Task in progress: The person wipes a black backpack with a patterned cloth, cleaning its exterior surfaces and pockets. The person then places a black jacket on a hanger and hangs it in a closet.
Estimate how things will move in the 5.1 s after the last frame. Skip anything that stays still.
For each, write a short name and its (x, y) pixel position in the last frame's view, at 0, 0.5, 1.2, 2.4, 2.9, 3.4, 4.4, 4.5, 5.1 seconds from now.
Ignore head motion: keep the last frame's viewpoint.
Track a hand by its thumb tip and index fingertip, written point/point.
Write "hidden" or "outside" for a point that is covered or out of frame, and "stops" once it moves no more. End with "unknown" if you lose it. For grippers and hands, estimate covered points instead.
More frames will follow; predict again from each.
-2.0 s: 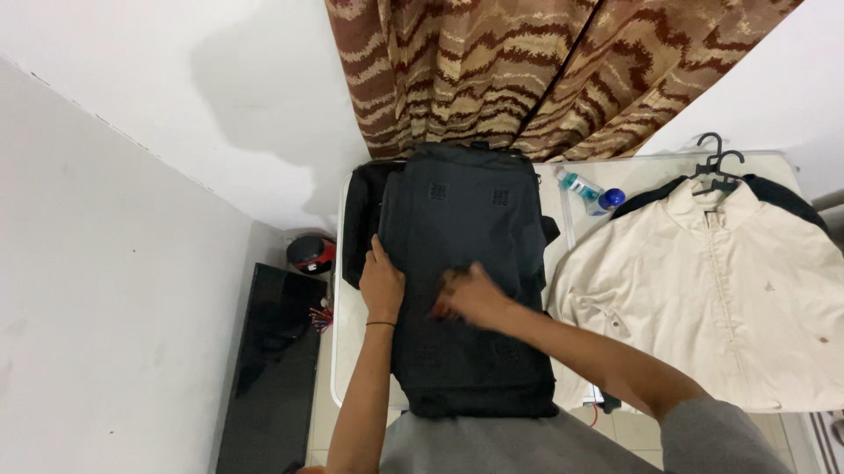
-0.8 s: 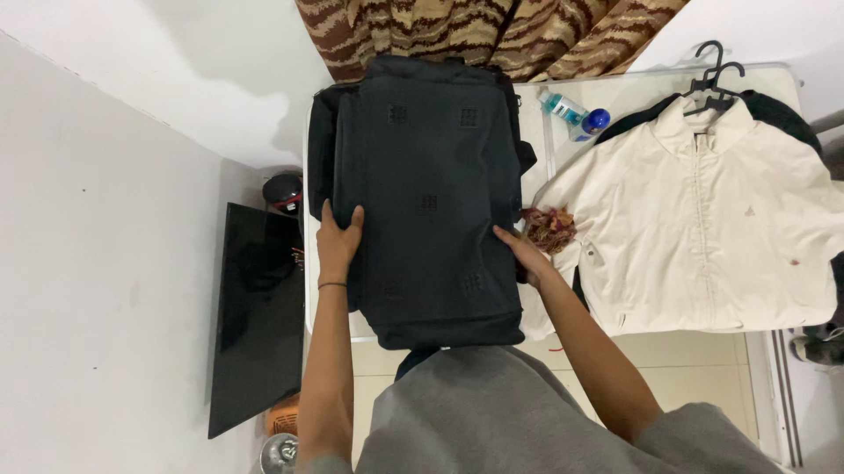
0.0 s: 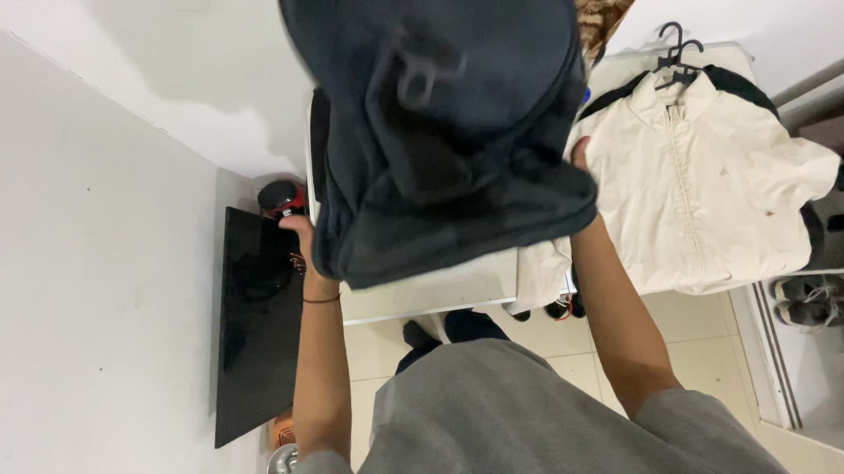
black backpack-style duffel bag: (446, 138) (431, 202) (444, 177) (455, 207) (443, 165) (460, 175) (478, 159) (484, 166) (489, 167)
red and brown patterned cloth: (546, 198) (546, 198) (546, 198) (546, 198) (546, 198) hidden (517, 174) (526, 208) (502, 228)
left hand: (312, 217)/(342, 191) (380, 244)/(369, 207) (393, 236)/(363, 207) (492, 103)/(472, 56) unknown
right hand: (571, 151)/(529, 149) (552, 169)/(545, 152) (565, 132)/(560, 134) (504, 112)/(524, 87) (550, 221)/(561, 221) (562, 197)/(553, 202) (511, 203)/(520, 179) (529, 229)/(540, 212) (526, 246)/(512, 206)

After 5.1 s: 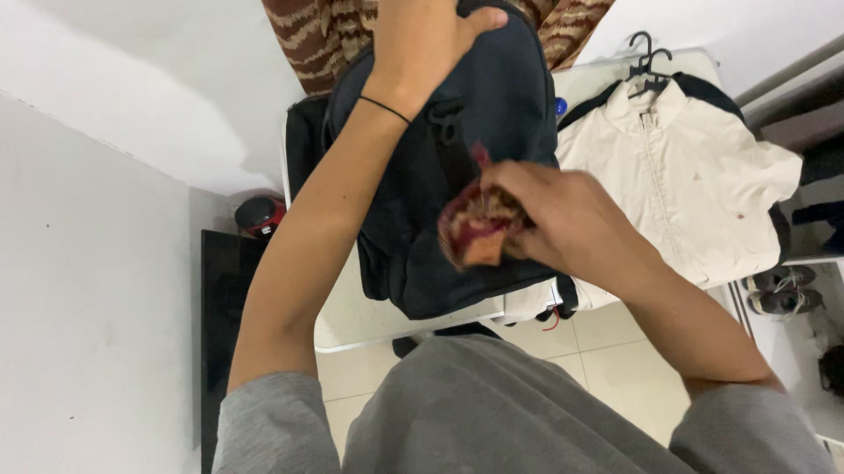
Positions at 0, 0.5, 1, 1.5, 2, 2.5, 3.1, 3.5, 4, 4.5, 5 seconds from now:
black backpack-style duffel bag: (463, 170) (466, 170) (446, 196) (403, 229) (386, 221) (392, 200) (406, 205) (428, 204) (427, 196) (413, 208) (416, 207)
red and brown patterned cloth: (477, 224) (394, 197) (388, 308) (472, 163) (483, 147) (482, 115) (512, 241) (523, 240) stops
right hand: (501, 239)/(485, 202) (429, 235)/(420, 219) (416, 314)/(404, 301) (474, 139)/(489, 147) (482, 135)/(503, 104) (503, 97)/(500, 86) (518, 246)/(527, 237) (467, 282)/(462, 279) (492, 272)/(486, 267) (434, 308)/(435, 288) (454, 295)/(467, 299)

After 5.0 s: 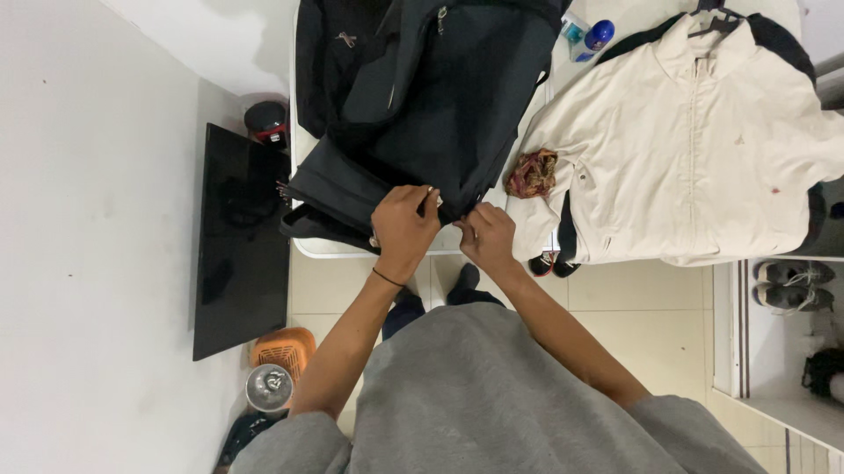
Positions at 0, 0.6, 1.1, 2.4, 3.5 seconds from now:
black backpack-style duffel bag: (429, 118) (436, 111) (446, 129) (459, 114) (440, 113)
left hand: (437, 194)/(434, 192) (418, 173)/(412, 171) (383, 158)/(375, 156) (393, 160)/(381, 149) (381, 79)/(375, 74)
right hand: (458, 220)/(470, 225) (454, 218)/(457, 205) (426, 222)/(440, 189) (381, 144)/(381, 143) outside

